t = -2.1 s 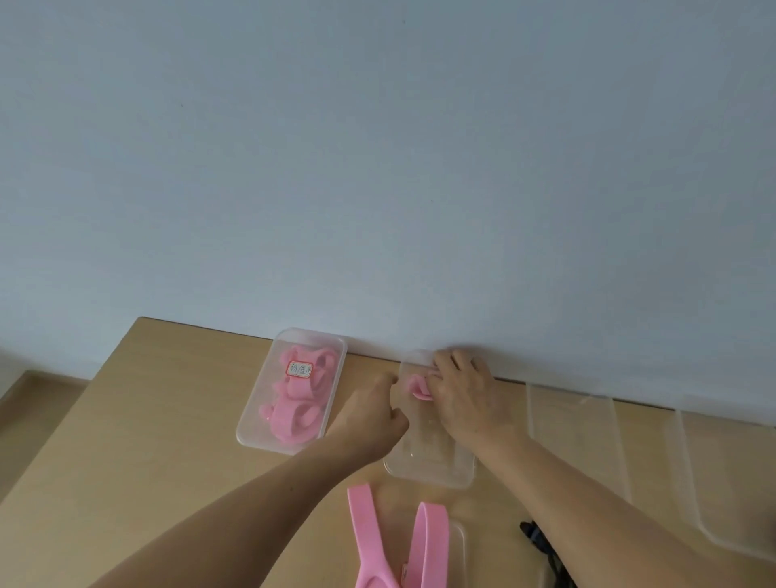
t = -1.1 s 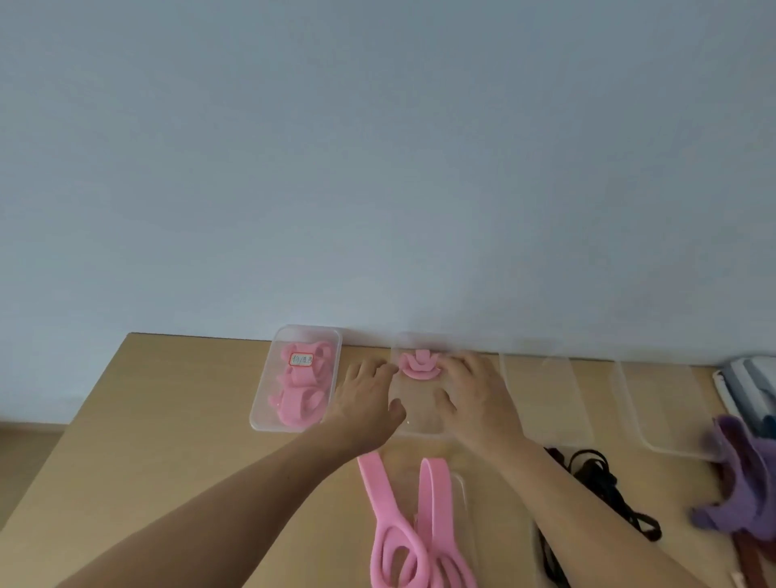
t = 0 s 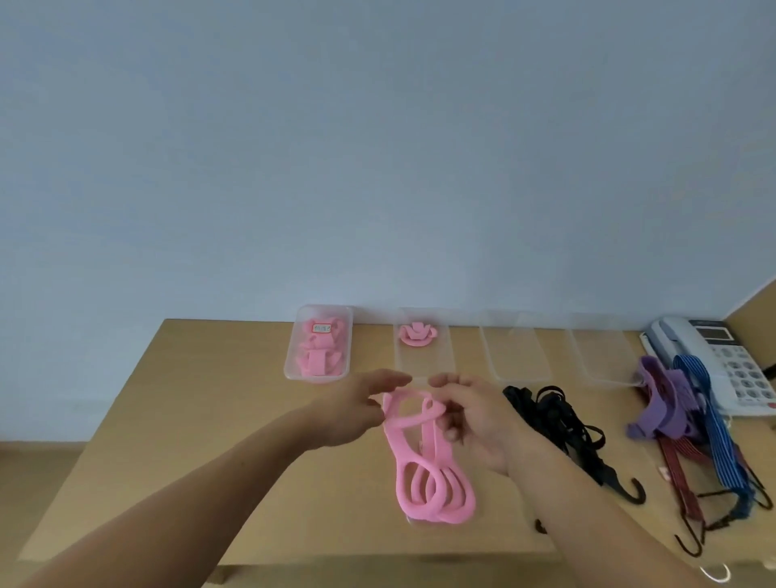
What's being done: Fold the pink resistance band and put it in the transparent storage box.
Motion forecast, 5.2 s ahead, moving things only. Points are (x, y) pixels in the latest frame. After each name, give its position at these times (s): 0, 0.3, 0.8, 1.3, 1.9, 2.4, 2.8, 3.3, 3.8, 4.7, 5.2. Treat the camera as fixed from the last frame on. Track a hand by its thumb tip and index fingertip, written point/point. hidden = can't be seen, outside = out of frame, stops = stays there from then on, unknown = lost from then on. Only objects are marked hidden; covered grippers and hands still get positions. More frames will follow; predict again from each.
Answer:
pink resistance band: (405, 446) (420, 399) (444, 405) (447, 408) (442, 410) (445, 392) (446, 375) (447, 387) (450, 378) (451, 383) (441, 382)
left hand: (371, 414)/(408, 380) (418, 339)/(440, 333) (449, 341)/(456, 334) (456, 326)/(462, 339) (453, 344)/(456, 345) (447, 354)/(449, 337) (455, 341)/(446, 332) (453, 330)/(458, 345) (465, 348)/(456, 331) (468, 340)/(475, 342) (459, 345)/(457, 344)
right hand: (434, 403)/(429, 391) (456, 328)/(444, 342) (463, 296)/(454, 316) (461, 325)/(460, 316) (463, 327)/(471, 330) (454, 348)/(461, 338) (462, 332)/(463, 321) (462, 334)/(461, 333) (482, 337)/(483, 337) (465, 343)/(469, 329) (457, 353)/(461, 341)

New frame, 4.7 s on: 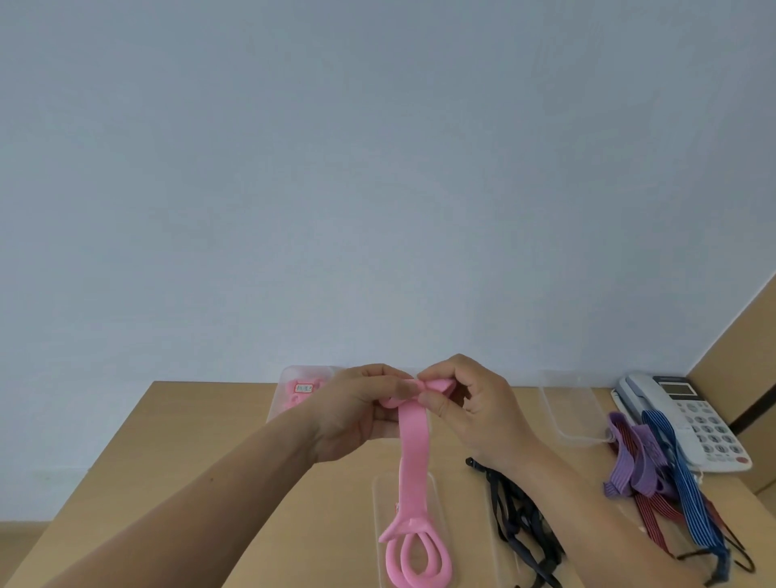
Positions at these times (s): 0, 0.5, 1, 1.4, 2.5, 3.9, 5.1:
pink resistance band: (413, 436) (405, 436) (402, 416) (408, 424) (404, 404) (400, 412) (399, 403)
left hand: (419, 392)/(423, 394) (412, 397)/(412, 397) (418, 406)/(403, 377) (413, 400)/(424, 402) (407, 410)/(397, 386) (402, 418)/(398, 399) (398, 414)/(392, 381)
right hand: (419, 396)/(419, 382) (414, 406)/(415, 394) (417, 389)/(417, 386) (415, 390)/(414, 382) (414, 396)/(420, 387) (403, 397)/(406, 380) (406, 390)/(404, 377)

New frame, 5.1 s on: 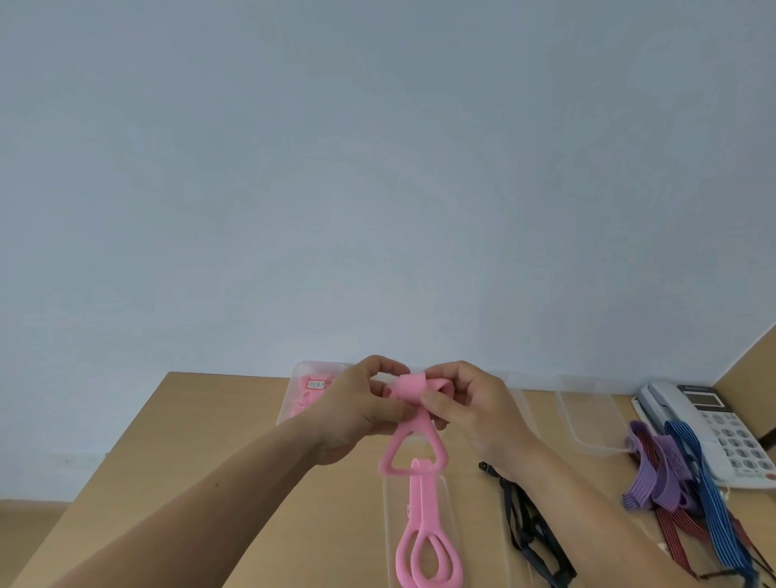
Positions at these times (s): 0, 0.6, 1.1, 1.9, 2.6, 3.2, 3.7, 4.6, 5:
pink resistance band: (415, 406) (413, 409) (419, 406) (408, 407) (401, 406) (401, 404) (391, 397) (385, 445) (410, 418)
left hand: (414, 418)/(408, 383) (417, 409)/(412, 394) (417, 427)/(416, 397) (416, 415)/(415, 389) (401, 393)/(413, 401) (399, 394)/(409, 398) (387, 389)/(389, 392) (368, 430)/(380, 451) (404, 406)/(410, 432)
right hand: (423, 393)/(421, 380) (425, 412)/(424, 381) (418, 401)/(423, 382) (420, 389)/(413, 394) (424, 397)/(413, 386) (427, 395)/(427, 396) (406, 399)/(407, 387) (391, 457)/(396, 438) (419, 434)/(424, 421)

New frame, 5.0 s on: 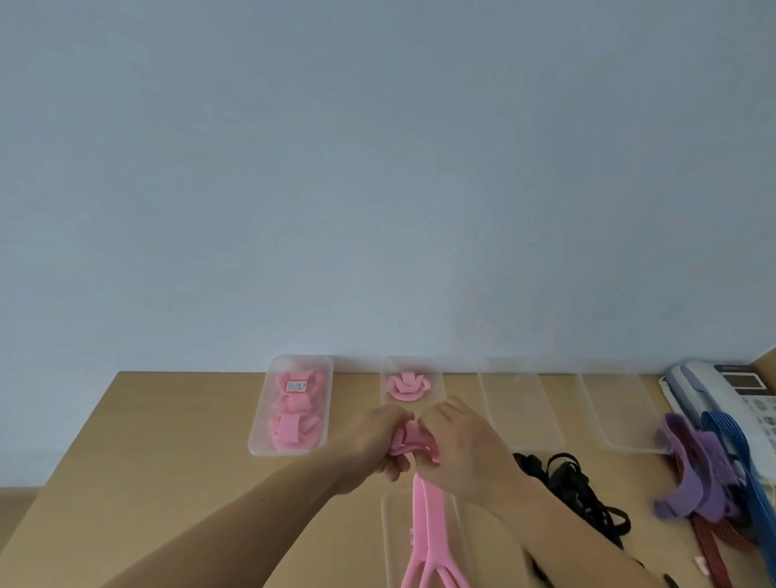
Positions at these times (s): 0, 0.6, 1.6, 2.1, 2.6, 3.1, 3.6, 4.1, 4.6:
pink resistance band: (413, 439) (403, 398) (413, 396) (416, 393) (416, 392) (414, 386) (414, 384) (411, 387) (411, 432)
left hand: (405, 423)/(413, 452) (383, 409)/(384, 411) (391, 417)/(390, 412) (400, 410)/(398, 404) (403, 406)/(401, 391) (417, 394)/(400, 375) (403, 392)/(403, 370) (398, 393)/(402, 373) (386, 521)/(397, 492)
right hand: (425, 459)/(431, 446) (411, 398)/(399, 381) (414, 418)/(415, 396) (425, 406)/(424, 399) (422, 400)/(422, 399) (426, 405)/(421, 390) (422, 400)/(414, 377) (426, 404)/(418, 388) (436, 540)/(444, 540)

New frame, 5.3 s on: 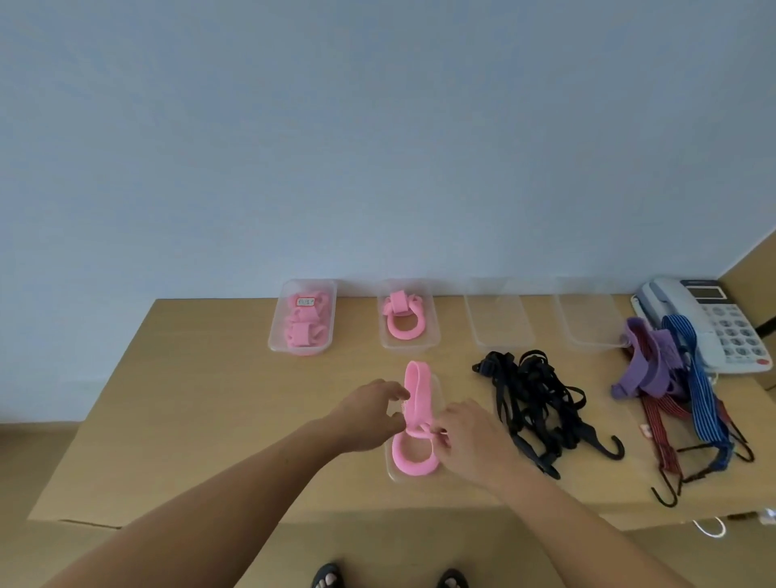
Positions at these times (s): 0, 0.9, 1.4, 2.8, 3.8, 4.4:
pink resistance band: (417, 418) (433, 347) (414, 335) (434, 326) (422, 310) (423, 337)
left hand: (399, 416)/(406, 391) (425, 221)/(434, 262) (420, 256)/(415, 255) (423, 283)/(416, 272) (413, 285)/(413, 263) (425, 286)/(420, 287)
right hand: (433, 429)/(434, 431) (444, 235)/(434, 231) (442, 238)/(433, 254) (427, 271)/(431, 268) (429, 279)/(427, 258) (425, 278)/(428, 271)

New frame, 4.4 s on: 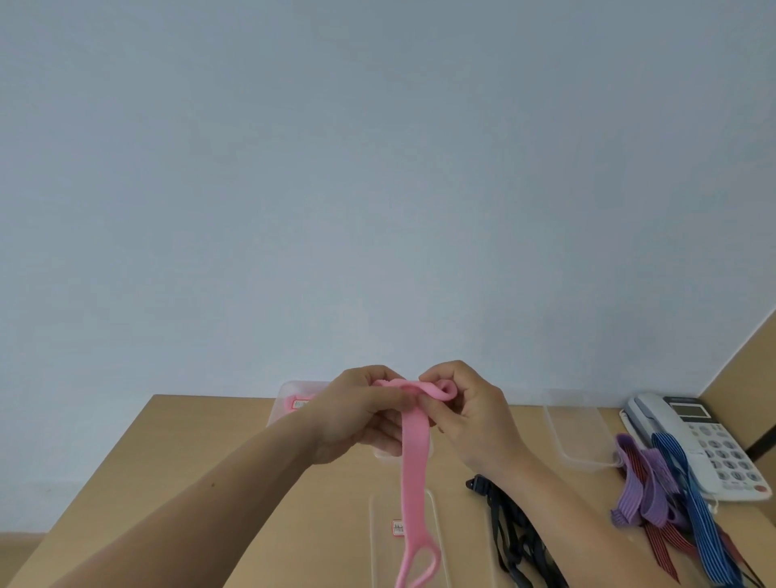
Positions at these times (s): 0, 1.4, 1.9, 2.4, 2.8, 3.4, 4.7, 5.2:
pink resistance band: (415, 449) (410, 461) (409, 431) (412, 438) (410, 442) (397, 435) stops
left hand: (415, 402)/(412, 402) (411, 411)/(416, 402) (410, 418)/(411, 402) (408, 428)/(401, 393) (418, 419)/(404, 410) (394, 429)/(396, 407) (400, 438)/(395, 403) (395, 442)/(398, 422)
right hand: (415, 394)/(418, 389) (416, 406)/(408, 386) (421, 404)/(420, 388) (412, 407)/(417, 398) (412, 412)/(417, 399) (404, 405)/(402, 416) (401, 409)/(403, 423) (398, 423)/(399, 403)

